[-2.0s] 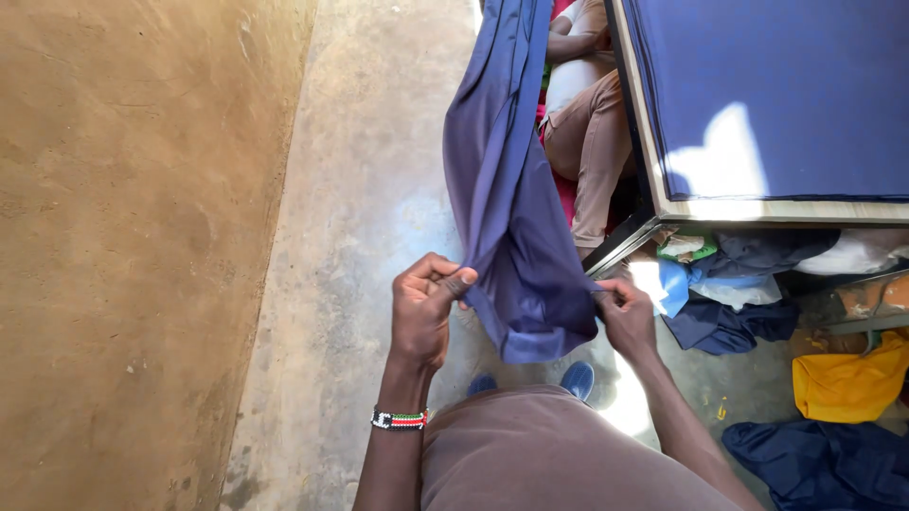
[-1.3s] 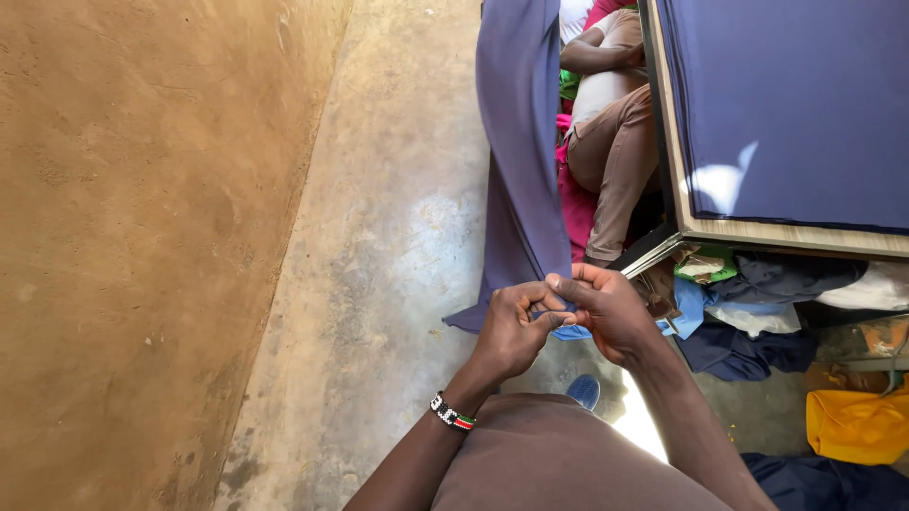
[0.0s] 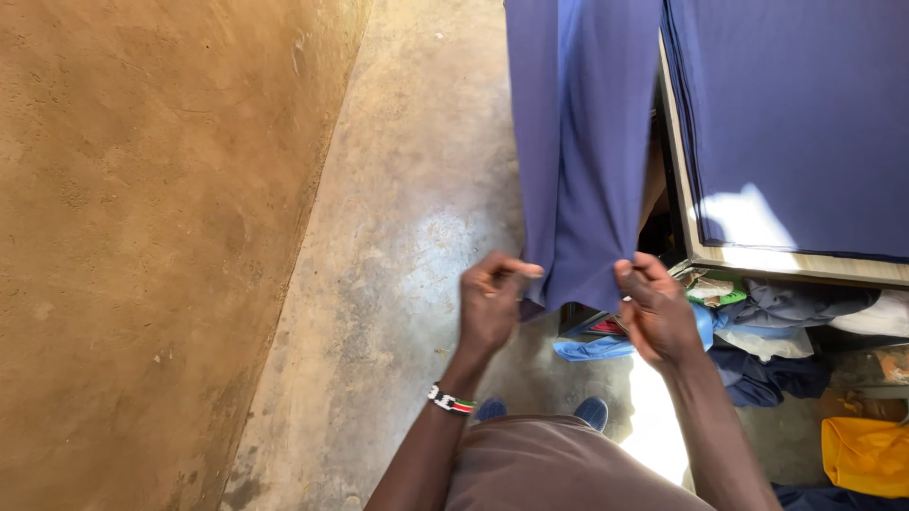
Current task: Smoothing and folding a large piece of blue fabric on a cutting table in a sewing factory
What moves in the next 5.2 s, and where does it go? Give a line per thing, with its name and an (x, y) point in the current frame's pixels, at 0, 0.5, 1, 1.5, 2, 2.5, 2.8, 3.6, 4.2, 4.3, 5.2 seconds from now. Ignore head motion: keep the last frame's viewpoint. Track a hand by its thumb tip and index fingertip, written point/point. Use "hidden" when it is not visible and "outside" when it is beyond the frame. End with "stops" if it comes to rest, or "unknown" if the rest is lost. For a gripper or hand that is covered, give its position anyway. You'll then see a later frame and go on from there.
large blue fabric sheet: (585, 142) (578, 134) (589, 145) (560, 137) (584, 133) (586, 132) (588, 123) (594, 124) (585, 133) (583, 136) (609, 148)
left hand: (531, 265)/(530, 268) (433, 245)/(430, 257) (435, 230)/(434, 236) (580, 224)/(577, 218) (587, 224)/(588, 220) (598, 230)/(600, 227) (596, 231)/(600, 231) (589, 250)/(602, 252) (597, 252)/(595, 262) (599, 255)/(597, 264) (607, 292)/(606, 299)
right hand: (630, 266)/(625, 262) (742, 227)/(775, 194) (789, 96)/(838, 57) (603, 227)/(611, 228) (602, 233)/(608, 227) (605, 240)/(613, 238) (609, 244)/(610, 235) (603, 259)/(606, 252) (625, 272)/(621, 268) (639, 278)/(634, 277) (637, 313)/(638, 310)

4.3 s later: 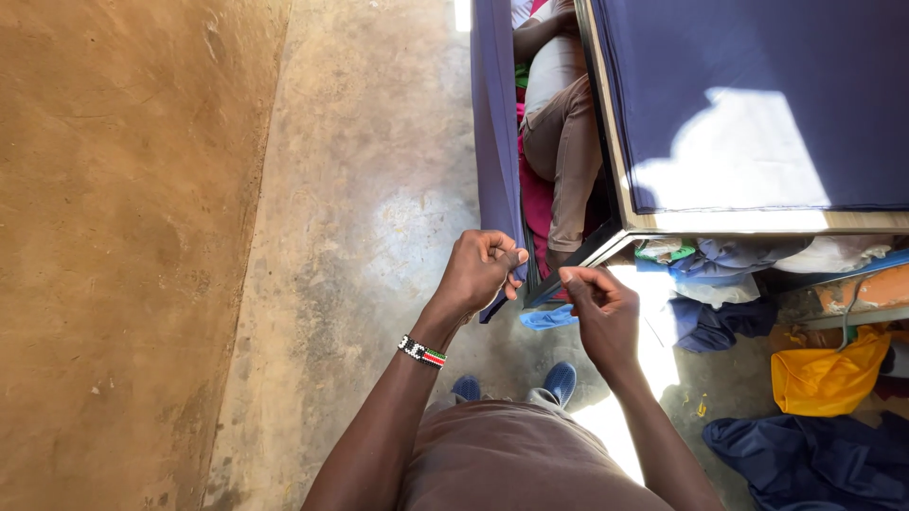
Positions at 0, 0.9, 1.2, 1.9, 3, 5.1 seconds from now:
large blue fabric sheet: (494, 128) (527, 137) (541, 137) (520, 139) (486, 141) outside
left hand: (524, 254)/(524, 263) (540, 288)/(539, 296) (543, 303)/(537, 314) (522, 302)/(517, 320) (482, 304)/(482, 319) outside
right hand: (566, 276)/(562, 273) (568, 309)/(570, 305) (568, 312)/(568, 308) (549, 338)/(548, 332) (520, 352)/(518, 344) (487, 134)/(478, 137)

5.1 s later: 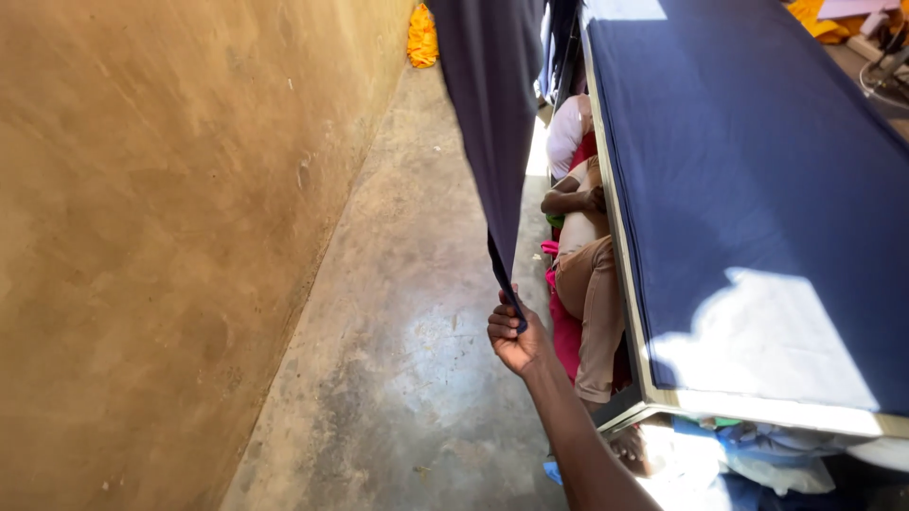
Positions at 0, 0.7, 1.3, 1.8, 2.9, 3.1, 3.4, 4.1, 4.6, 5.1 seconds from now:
large blue fabric sheet: (491, 92) (633, 167) (857, 243) (854, 263) (861, 264) (864, 265) (861, 266) (869, 282) (878, 281) (812, 280)
right hand: (509, 290)/(501, 293) outside outside outside outside outside outside outside outside outside

